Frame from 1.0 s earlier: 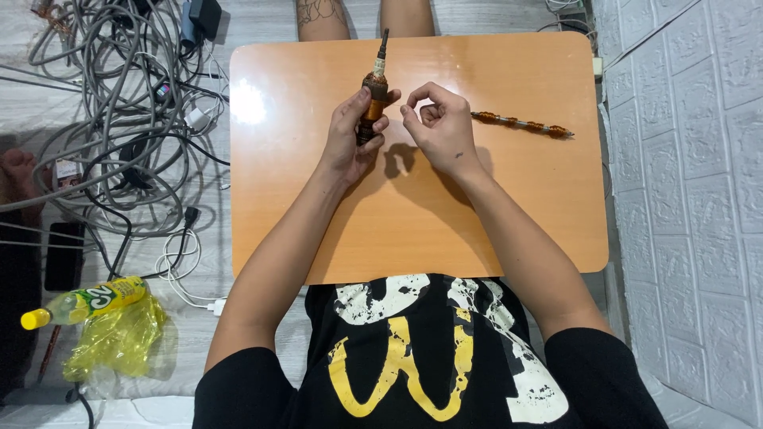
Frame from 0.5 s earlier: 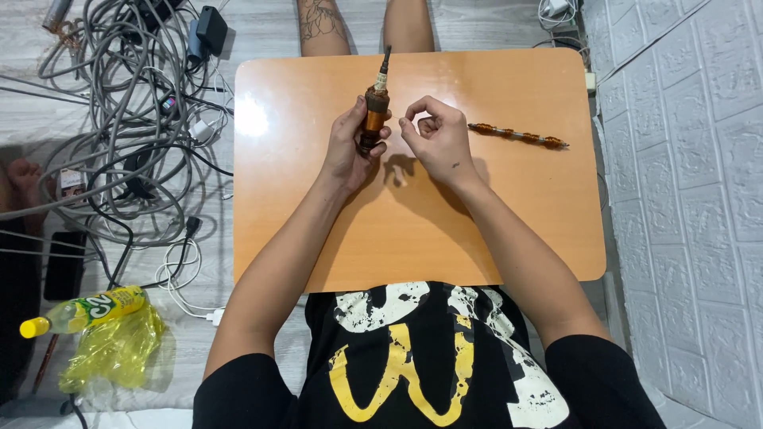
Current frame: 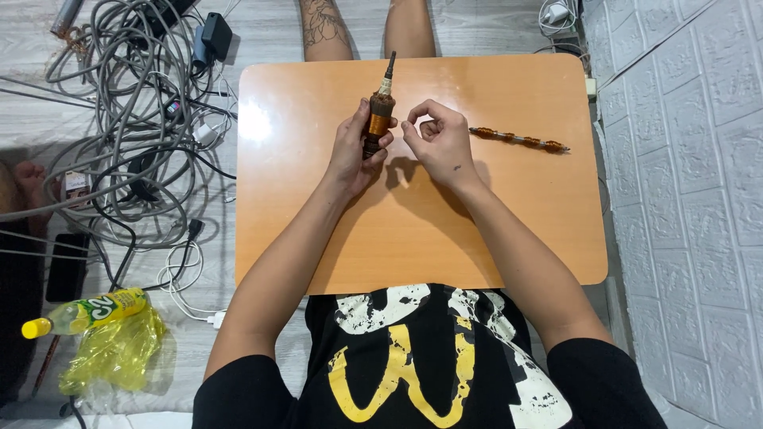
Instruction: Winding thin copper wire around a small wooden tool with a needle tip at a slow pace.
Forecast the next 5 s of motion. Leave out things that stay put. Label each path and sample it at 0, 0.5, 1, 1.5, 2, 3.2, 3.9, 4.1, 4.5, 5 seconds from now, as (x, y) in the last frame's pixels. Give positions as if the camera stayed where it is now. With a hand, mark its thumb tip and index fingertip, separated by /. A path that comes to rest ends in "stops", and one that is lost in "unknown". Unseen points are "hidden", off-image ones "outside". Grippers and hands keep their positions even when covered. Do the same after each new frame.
left hand: (362, 96)/(385, 109) (365, 95)/(384, 107) (365, 97)/(383, 108) (376, 105)/(385, 108) (374, 107)/(384, 108) (384, 114)/(393, 110) (380, 108)/(393, 110) (380, 106)/(391, 112) (378, 107)/(391, 113) (386, 110)/(394, 116)

